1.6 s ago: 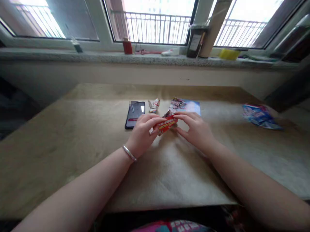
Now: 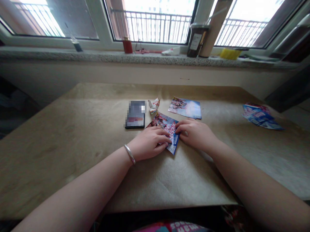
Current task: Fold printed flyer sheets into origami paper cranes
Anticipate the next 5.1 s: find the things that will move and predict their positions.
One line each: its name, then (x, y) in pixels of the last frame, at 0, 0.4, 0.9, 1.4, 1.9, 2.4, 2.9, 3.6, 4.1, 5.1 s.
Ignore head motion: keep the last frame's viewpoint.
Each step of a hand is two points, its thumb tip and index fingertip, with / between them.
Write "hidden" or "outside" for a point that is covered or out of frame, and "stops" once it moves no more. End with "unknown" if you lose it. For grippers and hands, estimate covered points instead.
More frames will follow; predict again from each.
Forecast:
left hand: (169, 144)/(173, 144) (168, 146)/(173, 146) (166, 149)/(174, 145) (165, 150)/(175, 145) (166, 149)/(175, 145) (166, 149)/(171, 139) (166, 149)/(170, 135) (167, 146)/(167, 116) (169, 146)/(170, 116) (168, 135)/(168, 122)
right hand: (180, 134)/(176, 134) (177, 132)/(174, 133) (179, 128)/(176, 127) (178, 124)/(177, 124) (179, 124)/(176, 122) (179, 127)/(176, 120) (179, 127)/(176, 121) (177, 131)/(172, 122) (176, 130)/(175, 125) (181, 132)/(171, 127)

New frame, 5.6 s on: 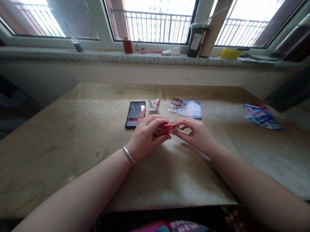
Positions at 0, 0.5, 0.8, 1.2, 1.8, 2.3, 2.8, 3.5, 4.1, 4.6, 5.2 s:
colorful partly folded flyer sheet: (167, 129) (169, 129) (169, 129) (170, 126) (171, 125) (171, 123) (171, 126) (171, 130) stops
left hand: (169, 135)/(169, 124) (169, 134)/(170, 126) (169, 131)/(170, 128) (169, 131)/(170, 128) (168, 130)/(167, 128) (167, 128)/(167, 126) (168, 129)/(165, 129) (165, 130)/(164, 131) (169, 133)/(168, 134) (168, 133)/(166, 135) (170, 135)/(168, 137)
right hand: (174, 132)/(172, 129) (177, 130)/(174, 128) (177, 131)/(174, 128) (177, 131)/(175, 129) (177, 130)/(175, 129) (179, 129)/(177, 128) (179, 129)/(176, 128) (179, 130)/(176, 130) (175, 134)/(172, 136) stops

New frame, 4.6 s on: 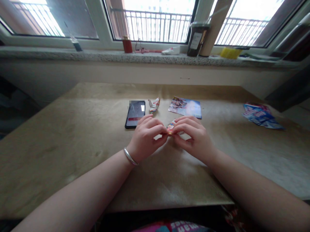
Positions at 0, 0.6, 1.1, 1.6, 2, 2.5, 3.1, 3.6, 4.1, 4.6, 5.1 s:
colorful partly folded flyer sheet: (170, 130) (170, 130) (171, 130) (170, 130) (170, 130) (170, 130) (171, 126) (174, 119) (172, 118) (171, 124) (171, 126)
left hand: (169, 134)/(167, 136) (170, 135)/(168, 137) (169, 134)/(167, 136) (169, 134)/(166, 135) (169, 134)/(166, 135) (169, 133)/(166, 133) (163, 128)/(166, 127) (167, 132)/(166, 114) (167, 131)/(162, 113) (165, 132)/(166, 122) (169, 136)/(168, 127)
right hand: (174, 135)/(173, 135) (175, 135)/(173, 136) (176, 135)/(174, 136) (176, 134)/(175, 131) (176, 133)/(174, 133) (175, 132)/(175, 133) (179, 128)/(176, 127) (187, 121)/(186, 121) (179, 122)/(181, 121) (176, 129)/(173, 127) (171, 129)/(173, 117)

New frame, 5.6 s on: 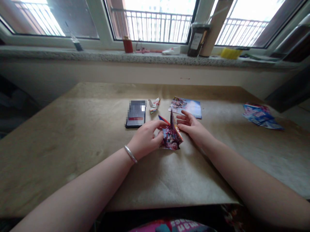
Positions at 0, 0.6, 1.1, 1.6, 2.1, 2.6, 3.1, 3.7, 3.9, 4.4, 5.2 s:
colorful partly folded flyer sheet: (171, 134) (174, 135) (177, 130) (174, 132) (173, 132) (173, 131) (168, 126) stops
left hand: (162, 132)/(168, 127) (165, 135)/(168, 131) (164, 141)/(175, 132) (166, 141)/(170, 131) (167, 141)/(170, 131) (166, 138)/(168, 132) (162, 132)/(163, 129) (161, 131)/(163, 129) (164, 132)/(164, 130) (164, 126)/(164, 132) (167, 130)/(165, 135)
right hand: (176, 125)/(180, 111) (175, 124)/(176, 115) (175, 124)/(177, 115) (174, 126)/(174, 124) (176, 126)/(184, 108) (180, 125)/(179, 127) (189, 132)/(176, 126) (175, 126)/(178, 125) (175, 125)/(178, 125) stops

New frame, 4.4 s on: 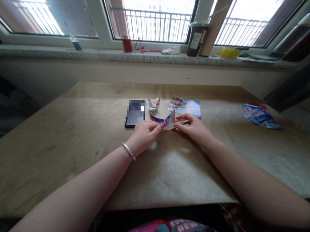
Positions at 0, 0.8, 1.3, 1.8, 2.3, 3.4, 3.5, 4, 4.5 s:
left hand: (163, 125)/(163, 131) (166, 129)/(164, 135) (163, 130)/(164, 130) (166, 135)/(165, 127) (164, 134)/(165, 118) (161, 131)/(155, 108) (161, 131)/(155, 108) (161, 123)/(153, 105) (161, 123)/(159, 114)

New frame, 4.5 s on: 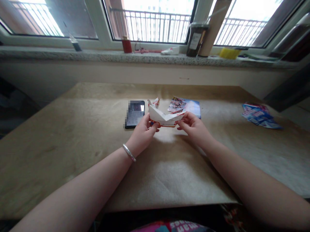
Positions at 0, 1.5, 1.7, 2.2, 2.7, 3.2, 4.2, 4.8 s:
colorful partly folded flyer sheet: (167, 119) (169, 122) (169, 123) (168, 124) (168, 124) (168, 124) (168, 125) (167, 129)
left hand: (160, 124)/(159, 115) (163, 126)/(165, 125) (164, 128)/(166, 127) (165, 128)/(164, 125) (166, 133)/(166, 125) (166, 136)/(167, 125) (165, 126)/(162, 124) (167, 128)/(163, 127)
right hand: (175, 122)/(177, 120) (174, 125)/(175, 123) (174, 125)/(173, 124) (170, 128)/(172, 126) (168, 134)/(168, 126) (167, 136)/(166, 127) (168, 130)/(169, 127) (169, 130)/(171, 130)

